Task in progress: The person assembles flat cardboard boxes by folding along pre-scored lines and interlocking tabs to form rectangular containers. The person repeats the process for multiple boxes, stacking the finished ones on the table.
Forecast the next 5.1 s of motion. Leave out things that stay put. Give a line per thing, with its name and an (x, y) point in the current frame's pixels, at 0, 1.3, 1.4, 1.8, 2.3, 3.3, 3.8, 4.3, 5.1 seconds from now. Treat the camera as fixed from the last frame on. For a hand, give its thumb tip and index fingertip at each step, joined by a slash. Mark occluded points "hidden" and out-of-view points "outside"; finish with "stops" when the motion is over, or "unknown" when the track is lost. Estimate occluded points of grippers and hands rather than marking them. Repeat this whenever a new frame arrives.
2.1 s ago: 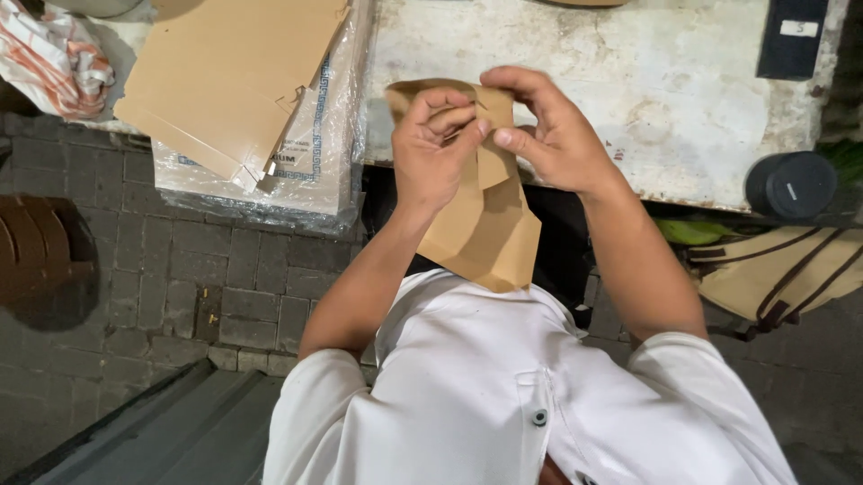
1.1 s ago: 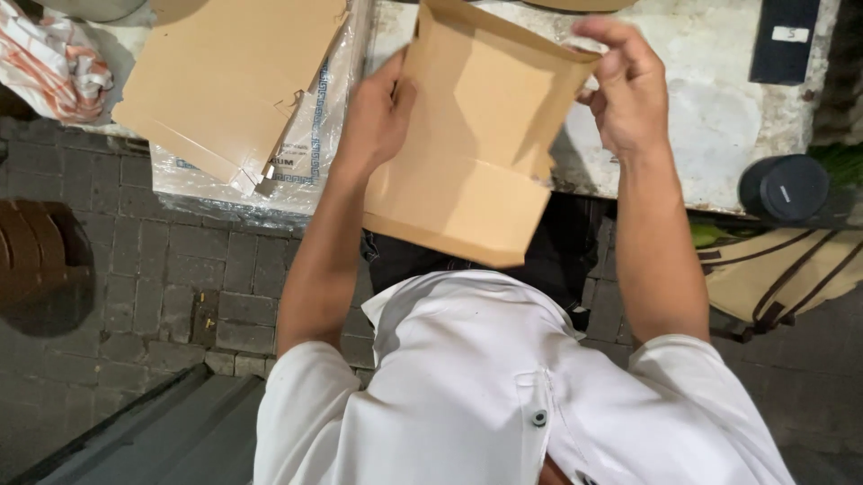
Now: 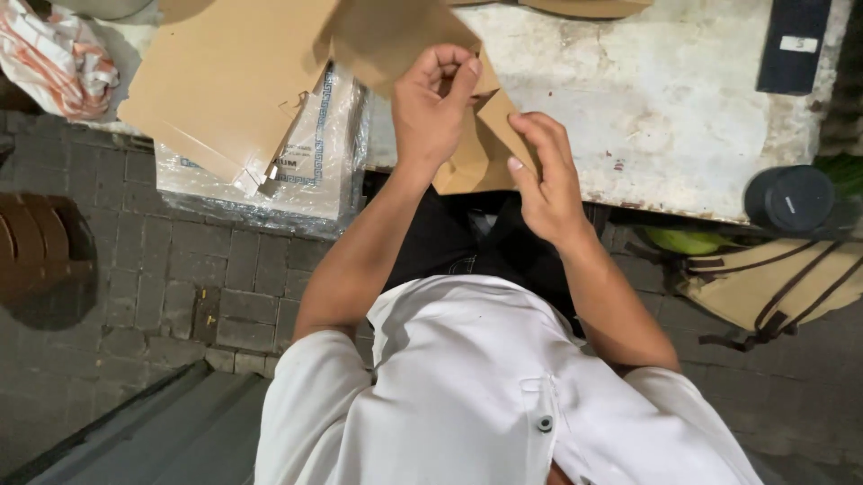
brown cardboard box: (438, 81) (474, 121) (470, 122) (463, 125) (459, 136) (439, 120) (526, 113) (518, 151) (542, 80)
left hand: (478, 65)/(472, 64) (485, 143)/(488, 150) (484, 146)/(488, 156) (485, 150)/(491, 157) (490, 151)/(491, 151) (481, 149)/(487, 138) (414, 143)/(388, 83) (450, 139)/(446, 103) (491, 125)/(474, 75)
right hand: (515, 157)/(515, 118) (505, 153)/(503, 128) (508, 157)/(500, 135) (502, 157)/(497, 146) (505, 150)/(510, 140) (489, 158)/(498, 128) (587, 123)/(580, 102) (589, 135)/(573, 122) (549, 169)/(549, 133)

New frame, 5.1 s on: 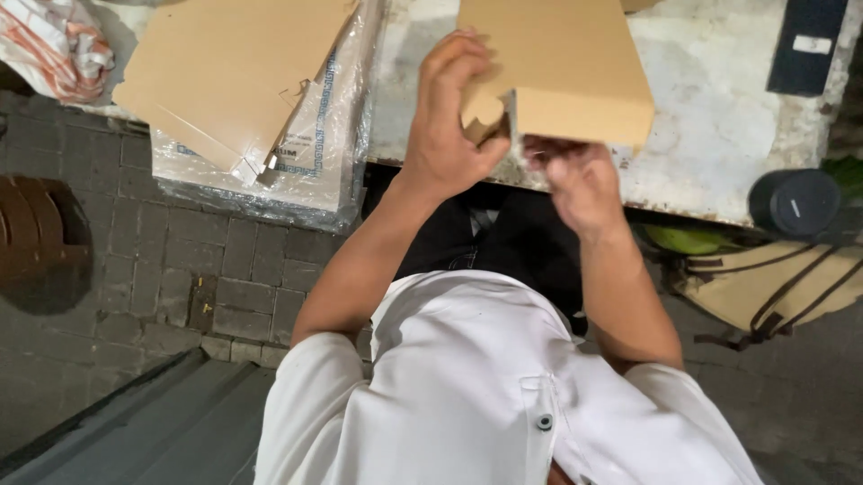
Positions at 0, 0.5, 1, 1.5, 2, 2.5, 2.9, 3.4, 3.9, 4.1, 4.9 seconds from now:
brown cardboard box: (556, 74) (592, 111) (587, 130) (604, 102) (581, 106) (559, 106) (553, 107) (556, 107) (550, 106) (542, 107) (503, 99)
left hand: (502, 119)/(486, 66) (509, 154)/(529, 139) (534, 124)/(531, 109) (543, 128)/(544, 125) (542, 133)/(546, 91) (535, 131)/(541, 121) (525, 136)/(537, 129) (516, 157)/(535, 143) (512, 153)/(528, 158) (519, 164)/(532, 158) (426, 97)/(414, 67)
right hand: (557, 165)/(559, 128) (551, 125)/(569, 110) (564, 134)/(579, 115) (575, 142)/(594, 99) (535, 142)/(552, 126) (543, 152)/(550, 139) (536, 150)/(541, 144) (542, 150)/(539, 155) (538, 159)/(553, 138) (530, 162)/(544, 140) (627, 116)/(585, 100)

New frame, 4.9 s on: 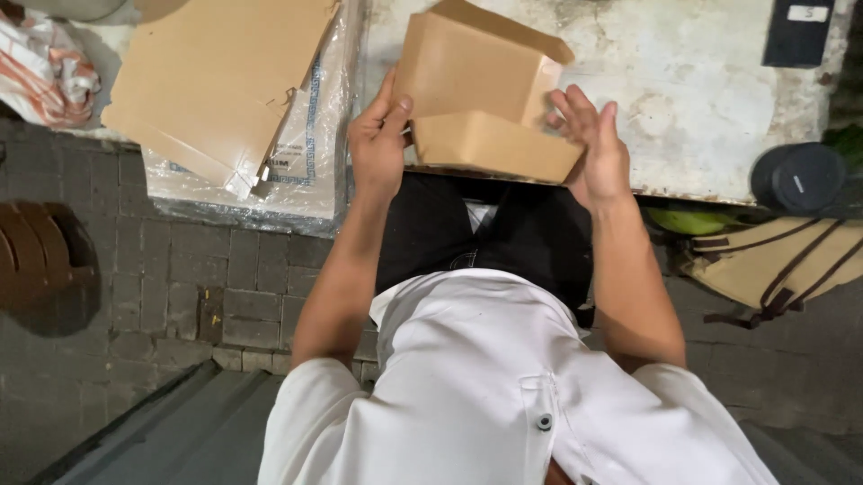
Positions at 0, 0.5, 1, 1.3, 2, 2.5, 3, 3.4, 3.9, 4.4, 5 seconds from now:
brown cardboard box: (485, 97) (476, 115) (486, 157) (488, 118) (443, 78) (439, 90) (437, 97) (430, 111) (425, 111) (426, 118) (479, 136)
left hand: (407, 101)/(393, 70) (394, 112)/(377, 79) (432, 113)/(422, 88) (431, 76)/(422, 66) (492, 122)/(474, 111) (493, 131)/(477, 130) (497, 133)/(482, 134) (503, 132)/(492, 134) (497, 143)/(479, 123) (488, 143)/(466, 113) (418, 118)/(363, 93)
right hand: (612, 105)/(570, 91) (569, 103)/(551, 103) (562, 111)/(561, 123) (564, 112)/(578, 99) (521, 136)/(524, 127) (521, 131)/(517, 126) (521, 131)/(520, 127) (515, 132)/(517, 130) (511, 143)/(515, 131) (498, 151)/(515, 128) (560, 112)/(569, 96)

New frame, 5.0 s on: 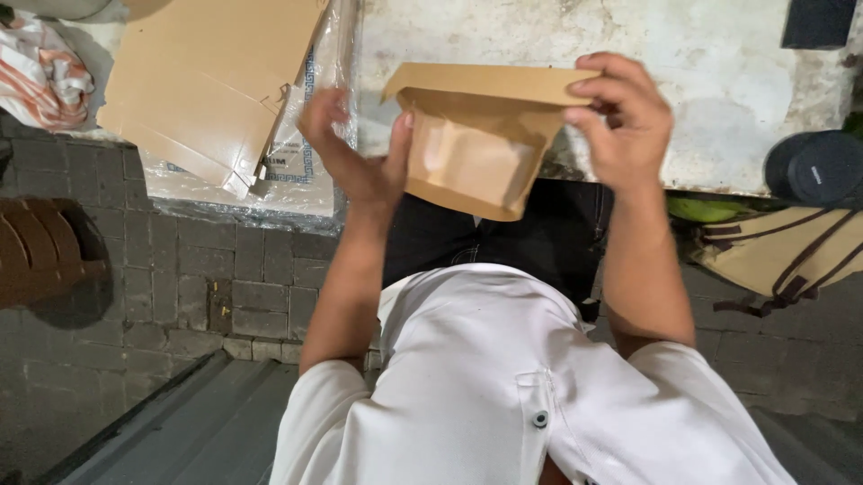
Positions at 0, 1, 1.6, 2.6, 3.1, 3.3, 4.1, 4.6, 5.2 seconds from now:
brown cardboard box: (479, 132) (498, 66) (560, 101) (566, 139) (543, 128) (539, 120) (462, 71) (467, 73) (477, 82)
left hand: (413, 116)/(355, 92) (483, 150)/(486, 143) (495, 146)/(489, 131) (501, 140)/(503, 131) (514, 147)/(515, 140) (513, 140)/(514, 133) (396, 135)/(378, 109) (406, 143)/(394, 118) (453, 168)/(449, 138)
right hand: (563, 105)/(572, 88) (510, 132)/(514, 138) (527, 140)/(533, 135) (502, 142)/(520, 130) (531, 139)/(532, 118) (524, 153)/(509, 131) (502, 146)/(538, 90) (498, 159)/(517, 105) (484, 156)/(480, 124)

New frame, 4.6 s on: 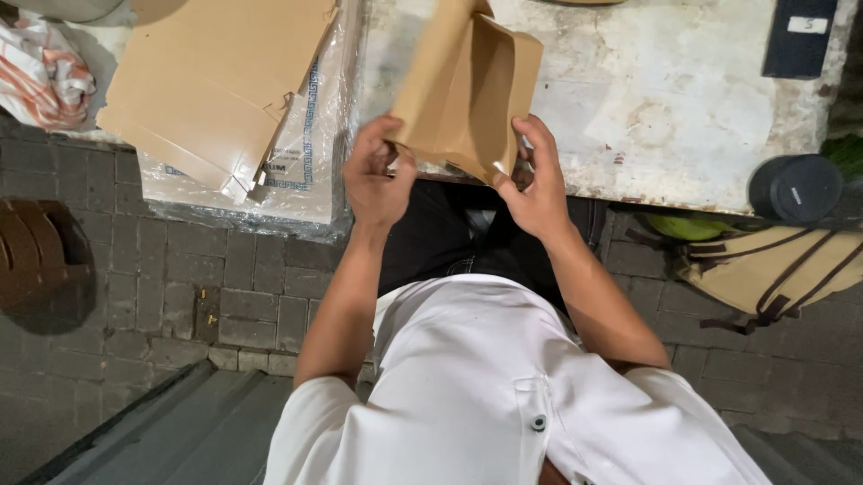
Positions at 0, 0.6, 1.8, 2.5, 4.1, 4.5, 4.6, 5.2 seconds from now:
brown cardboard box: (469, 88) (479, 96) outside outside outside stops
flat brown cardboard box blank: (213, 84) (213, 84) (213, 84) (213, 84) hidden (432, 102) (489, 121) (531, 119)
left hand: (409, 151)/(398, 127) (454, 177)/(451, 148) outside outside unknown
right hand: (498, 170)/(518, 119) (485, 167)/(482, 135) (593, 136)/(608, 111) (571, 149)/(570, 135) (578, 147)/(576, 144) (564, 156)/(555, 147) (546, 169)/(532, 150) (558, 186)/(563, 184)

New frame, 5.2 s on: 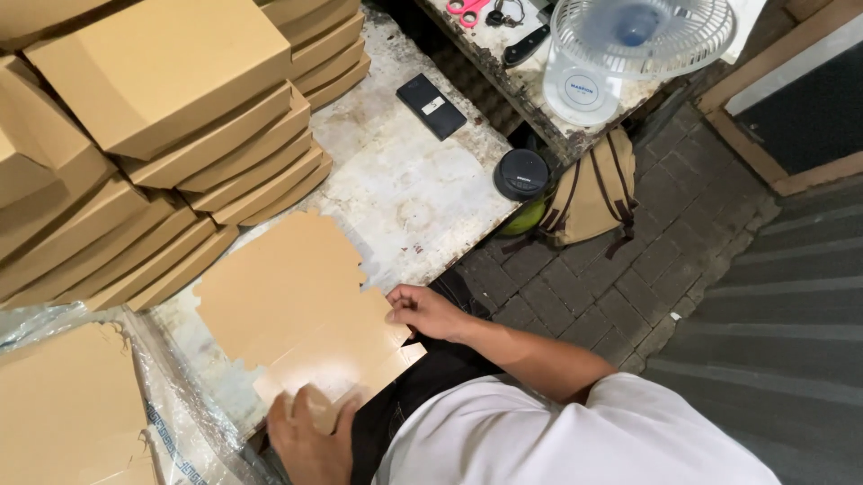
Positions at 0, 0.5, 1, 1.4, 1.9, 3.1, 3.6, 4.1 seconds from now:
flat brown cardboard box blank: (303, 321) (312, 304) (302, 317) (317, 327) (321, 330) (318, 333) (326, 346) (334, 341)
left hand: (358, 399)/(303, 390) (301, 407)/(281, 403) (300, 399)/(293, 390) (335, 396)/(322, 403) (307, 391)/(324, 401) (386, 379)/(381, 387) (362, 406)/(365, 415) (372, 404)/(343, 411)
right hand: (387, 315)/(390, 310) (406, 291)/(398, 290) (383, 325)/(386, 315) (382, 332)/(400, 325) (384, 325)/(400, 327) (401, 346)/(402, 340) (399, 365)/(396, 356) (390, 384)/(389, 367)

